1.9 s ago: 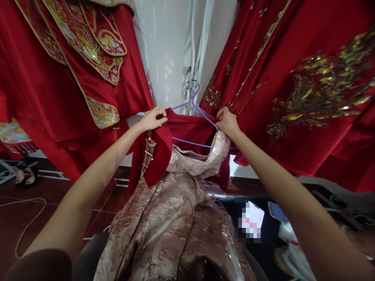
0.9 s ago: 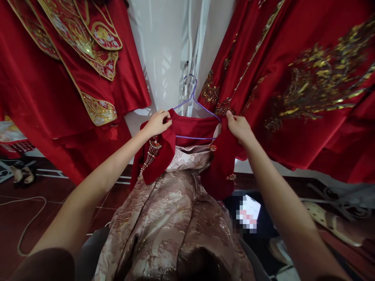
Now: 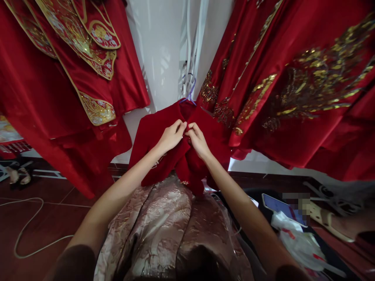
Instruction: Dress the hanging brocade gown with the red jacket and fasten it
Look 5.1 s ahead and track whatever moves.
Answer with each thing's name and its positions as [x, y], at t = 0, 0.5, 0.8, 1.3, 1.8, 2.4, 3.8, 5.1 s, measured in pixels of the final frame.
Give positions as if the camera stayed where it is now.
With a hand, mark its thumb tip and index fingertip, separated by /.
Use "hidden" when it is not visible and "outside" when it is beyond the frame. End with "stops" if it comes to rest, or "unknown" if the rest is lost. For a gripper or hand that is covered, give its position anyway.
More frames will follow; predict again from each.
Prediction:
left hand: [183, 126]/[183, 131] [179, 141]/[177, 138] [181, 143]/[182, 143] [183, 142]/[181, 143] [183, 141]/[185, 142] [163, 152]/[162, 147] [163, 150]/[164, 146] [163, 174]/[159, 168]
right hand: [187, 133]/[189, 131] [187, 141]/[186, 135] [187, 139]/[185, 134] [187, 139]/[185, 129] [187, 143]/[185, 128] [205, 151]/[203, 142] [166, 149]/[170, 147] [180, 165]/[180, 163]

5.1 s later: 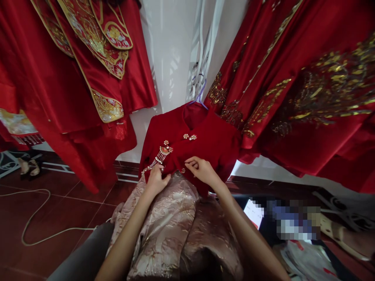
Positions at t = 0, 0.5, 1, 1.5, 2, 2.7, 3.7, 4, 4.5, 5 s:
left hand: [168, 173]/[164, 167] [169, 174]/[168, 171] [169, 175]/[169, 171] [167, 174]/[168, 171] [170, 175]/[168, 172] [173, 175]/[169, 172] [172, 149]/[171, 150] [183, 147]/[181, 149] [191, 140]/[191, 139] [187, 134]/[188, 133]
right hand: [186, 166]/[185, 164] [179, 175]/[181, 173] [172, 171]/[172, 170] [174, 173]/[175, 168] [180, 167]/[180, 165] [175, 174]/[174, 171] [180, 177]/[182, 173] [183, 183]/[187, 178] [187, 188]/[190, 181] [192, 127]/[194, 122]

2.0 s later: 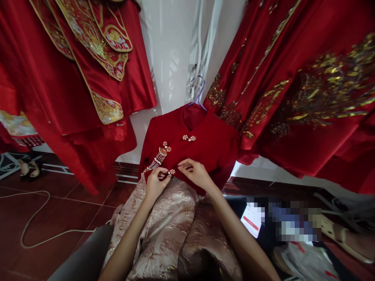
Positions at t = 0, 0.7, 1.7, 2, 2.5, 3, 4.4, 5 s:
red jacket with ornate clasps: [189, 149] [189, 149] [189, 149] [190, 149] [191, 151] [190, 152] [191, 133] [143, 170]
pink-gold brocade gown: [179, 224] [179, 224] [179, 224] [179, 224] [179, 224] [179, 224] [179, 224] [179, 208]
left hand: [170, 176]/[168, 173] [172, 176]/[169, 173] [171, 149]/[171, 151] [182, 148]/[180, 150] [191, 141]/[190, 139] [186, 135]/[187, 134] [152, 120]/[154, 120] [160, 129]/[159, 121]
right hand: [180, 168]/[179, 166] [174, 175]/[174, 172] [180, 178]/[182, 173] [182, 184]/[187, 179] [186, 189]/[190, 182] [191, 128]/[193, 123] [218, 127]/[229, 135] [232, 125]/[230, 132]

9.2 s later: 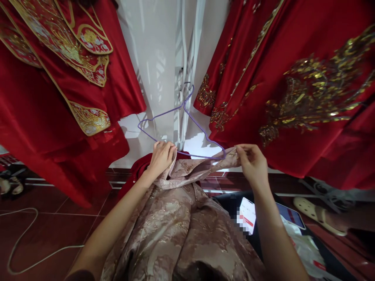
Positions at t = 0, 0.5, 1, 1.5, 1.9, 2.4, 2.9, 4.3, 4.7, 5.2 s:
red jacket with ornate clasps: [138, 172] [138, 172] [138, 172] [138, 172] [138, 172] [136, 175] [137, 152] [172, 140] [178, 136] [180, 138]
pink-gold brocade gown: [180, 219] [181, 215] [180, 215] [177, 213] [178, 213] [178, 213] [178, 214] [175, 221] [179, 231] [179, 231]
left hand: [175, 149]/[176, 151] [187, 150]/[187, 152] [159, 140]/[161, 141] [139, 137]/[141, 139] [156, 125]/[158, 129] [135, 173]/[134, 173] [153, 116]/[151, 117] [166, 128]/[162, 129] [166, 129]/[164, 129] [169, 132]/[166, 130]
right hand: [240, 148]/[237, 147] [228, 128]/[226, 127] [219, 124]/[219, 125] [220, 123]/[221, 125] [218, 125]/[219, 126] [217, 125]/[218, 127] [219, 125]/[219, 128] [200, 122]/[208, 114] [245, 129]/[247, 118] [205, 133]/[209, 134]

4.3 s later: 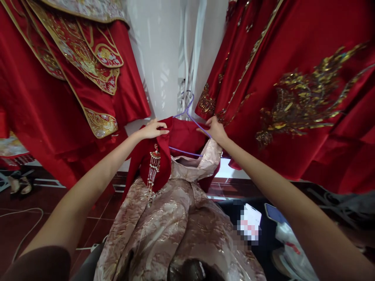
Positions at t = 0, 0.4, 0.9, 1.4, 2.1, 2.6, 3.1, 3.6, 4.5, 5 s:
red jacket with ornate clasps: [173, 143] [178, 139] [180, 140] [176, 154] [182, 159] stops
pink-gold brocade gown: [175, 216] [179, 224] stops
left hand: [168, 132]/[165, 133] [168, 133]/[167, 133] [171, 135]/[168, 134] [173, 137]/[171, 139] [183, 151]/[181, 150] [187, 154]/[184, 156] [185, 154]/[186, 155] [184, 155]/[188, 154] [183, 171]/[182, 170] [171, 167]/[164, 159]
right hand: [199, 127]/[207, 120] [241, 134]/[243, 124] [204, 137]/[208, 138] [187, 149]/[194, 148] [188, 152]/[188, 146] [190, 152]/[187, 144] [188, 153]/[187, 142] [186, 165]/[191, 145] [185, 177]/[183, 167] [184, 175]/[185, 166]

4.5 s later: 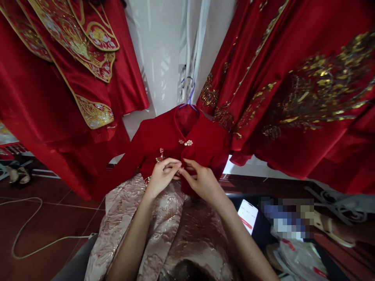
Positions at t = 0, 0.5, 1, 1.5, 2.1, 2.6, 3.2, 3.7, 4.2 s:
left hand: [181, 166]/[180, 165] [169, 161]/[162, 153] [162, 152]/[163, 153] [164, 157]/[163, 152] [164, 167]/[162, 160] [174, 182]/[158, 166] [163, 173]/[155, 162] [164, 175]/[162, 172] [166, 178]/[165, 173]
right hand: [183, 172]/[182, 161] [182, 170]/[183, 161] [170, 153]/[175, 149] [170, 154]/[171, 150] [180, 168]/[176, 167] [178, 179]/[178, 175] [182, 171]/[183, 169] [173, 174]/[168, 173] [171, 176]/[167, 165]

